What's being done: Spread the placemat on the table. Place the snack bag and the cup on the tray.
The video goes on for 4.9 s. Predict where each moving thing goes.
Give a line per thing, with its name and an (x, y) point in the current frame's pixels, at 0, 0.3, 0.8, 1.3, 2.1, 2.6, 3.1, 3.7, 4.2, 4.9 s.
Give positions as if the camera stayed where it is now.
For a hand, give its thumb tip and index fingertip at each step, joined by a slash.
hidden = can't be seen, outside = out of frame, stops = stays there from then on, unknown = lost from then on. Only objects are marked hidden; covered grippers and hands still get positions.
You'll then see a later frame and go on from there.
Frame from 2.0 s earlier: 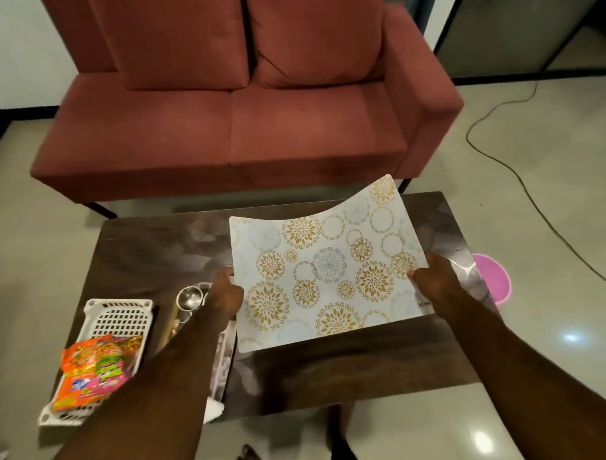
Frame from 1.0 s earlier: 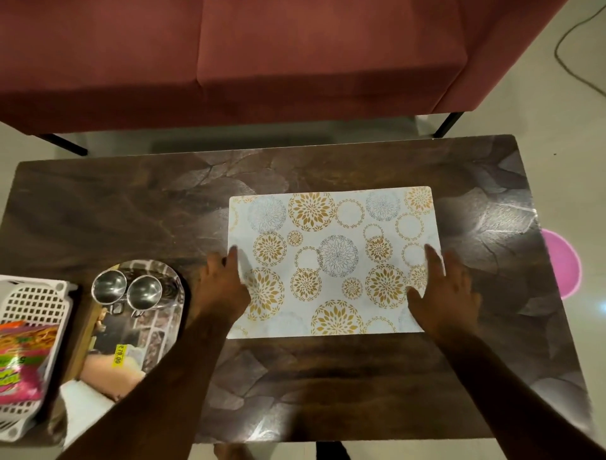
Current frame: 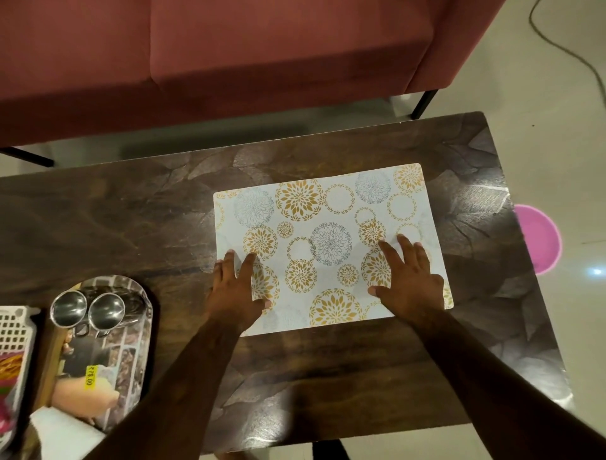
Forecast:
left hand: (272, 298)/(250, 251) (265, 294)/(246, 250) (263, 304)/(252, 264) (260, 304)/(252, 264) (220, 311)/(208, 253) (68, 372)/(51, 306) outside (56, 444)/(58, 413) (55, 357)/(39, 320) (65, 338)/(48, 288)
right hand: (367, 286)/(385, 239) (369, 284)/(384, 237) (374, 292)/(379, 245) (378, 293)/(380, 246) (345, 289)/(357, 231) (183, 328)/(193, 258) (75, 414)/(91, 368) (102, 413)/(101, 388) (99, 338)/(104, 293) (105, 333)/(98, 287)

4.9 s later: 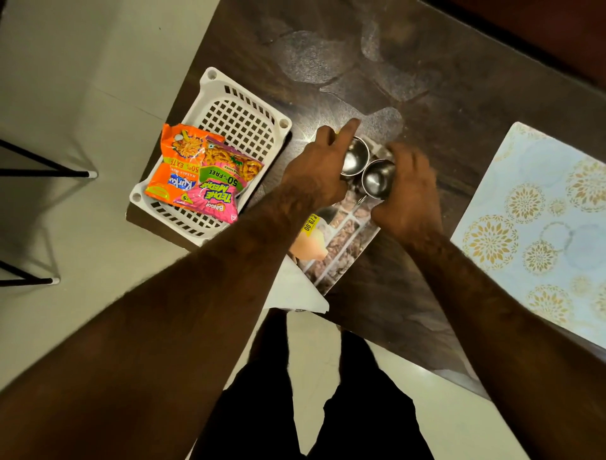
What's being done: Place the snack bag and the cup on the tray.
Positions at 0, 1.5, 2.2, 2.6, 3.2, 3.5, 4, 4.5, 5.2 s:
pink snack bag: (223, 178) (223, 178) (223, 182) (221, 182) (295, 219) (297, 209) (277, 206) (273, 196) (273, 196)
orange snack bag: (180, 166) (180, 166) (180, 166) (180, 166) (180, 166) (180, 166) (189, 159) (202, 171) (236, 179)
folded white paper napkin: (295, 289) (276, 279) (279, 283) stops
left hand: (341, 184)/(351, 123) (259, 275)/(247, 266) (214, 173)/(183, 170) (224, 180)/(216, 182) (283, 216)/(282, 206) (288, 206)/(283, 193) (198, 179)/(187, 157) (176, 180)/(171, 169) (192, 179)/(192, 182)
right hand: (376, 203)/(392, 154) (283, 268)/(282, 260) (225, 213)/(226, 180) (236, 188)/(256, 176) (297, 206)/(300, 211) (302, 197)/(305, 200) (276, 206)/(279, 199) (193, 175)/(219, 164) (226, 154)/(237, 155)

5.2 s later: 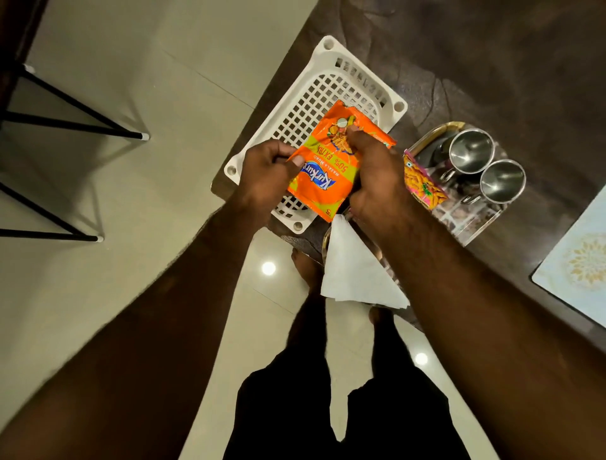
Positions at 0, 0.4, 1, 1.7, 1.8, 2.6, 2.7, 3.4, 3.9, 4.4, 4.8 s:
pink snack bag: (419, 183) (419, 183) (419, 183) (423, 193) (422, 194) (398, 190) (398, 190) (407, 195) (400, 195) (401, 194) (394, 194)
orange snack bag: (334, 161) (392, 184) (442, 245) (434, 237) (433, 236) (435, 238) (434, 239) (436, 238) (439, 239) (438, 238) (432, 238)
oval printed serving tray: (421, 211) (421, 211) (421, 211) (421, 211) (421, 211) (421, 211) (421, 211) (421, 211) (421, 211) (416, 218) (408, 217)
small steel cup: (472, 151) (472, 151) (472, 151) (472, 151) (472, 151) (472, 151) (472, 151) (472, 151) (472, 151) (473, 152) (458, 152)
small steel cup: (503, 181) (503, 181) (503, 181) (503, 181) (503, 181) (503, 181) (503, 181) (503, 181) (503, 181) (503, 182) (486, 182)
folded white paper napkin: (356, 272) (356, 272) (356, 272) (356, 272) (356, 272) (356, 272) (356, 272) (356, 272) (356, 272) (360, 260) (362, 262)
white plastic basket: (314, 128) (314, 128) (314, 128) (314, 128) (314, 128) (304, 135) stops
left hand: (301, 157)/(301, 160) (380, 179)/(378, 180) (425, 240)/(423, 229) (402, 222)/(410, 190) (403, 224)/(410, 191) (329, 212)/(311, 168) (328, 212)/(309, 169) (402, 212)/(411, 166) (334, 263)/(310, 259) (355, 270)/(331, 265) (355, 279)/(339, 268)
right hand: (342, 134)/(345, 136) (408, 154)/(392, 158) (440, 252)/(447, 241) (436, 240)/(464, 244) (436, 240)/(464, 243) (436, 250)/(460, 233) (435, 250)/(460, 232) (437, 250)/(464, 228) (532, 232)/(533, 216) (526, 203)/(533, 187) (490, 191)/(498, 159)

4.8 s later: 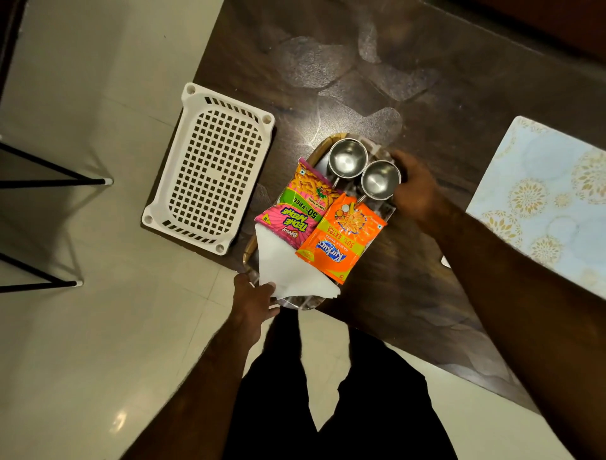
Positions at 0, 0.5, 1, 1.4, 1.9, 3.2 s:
pink snack bag: (299, 204) (308, 214) (441, 205) (594, 228) outside outside
orange snack bag: (342, 238) (345, 259) (434, 276) (552, 286) (577, 264) (568, 259)
oval printed serving tray: (321, 222) (326, 238) (427, 243) (556, 259) (587, 241) (581, 238)
small steel cup: (347, 158) (371, 178) (536, 217) outside outside outside
small steel cup: (381, 180) (399, 208) (528, 266) outside outside outside
folded white paper napkin: (289, 269) (286, 286) (386, 260) (538, 250) (567, 220) (543, 214)
left hand: (274, 286)/(262, 279) (257, 293)/(247, 282) (334, 242)/(330, 221) (478, 223)/(488, 208) (524, 197)/(524, 171) (517, 224)/(503, 189)
right hand: (382, 188)/(387, 159) (405, 211)/(410, 185) (546, 278)/(576, 266) outside outside outside

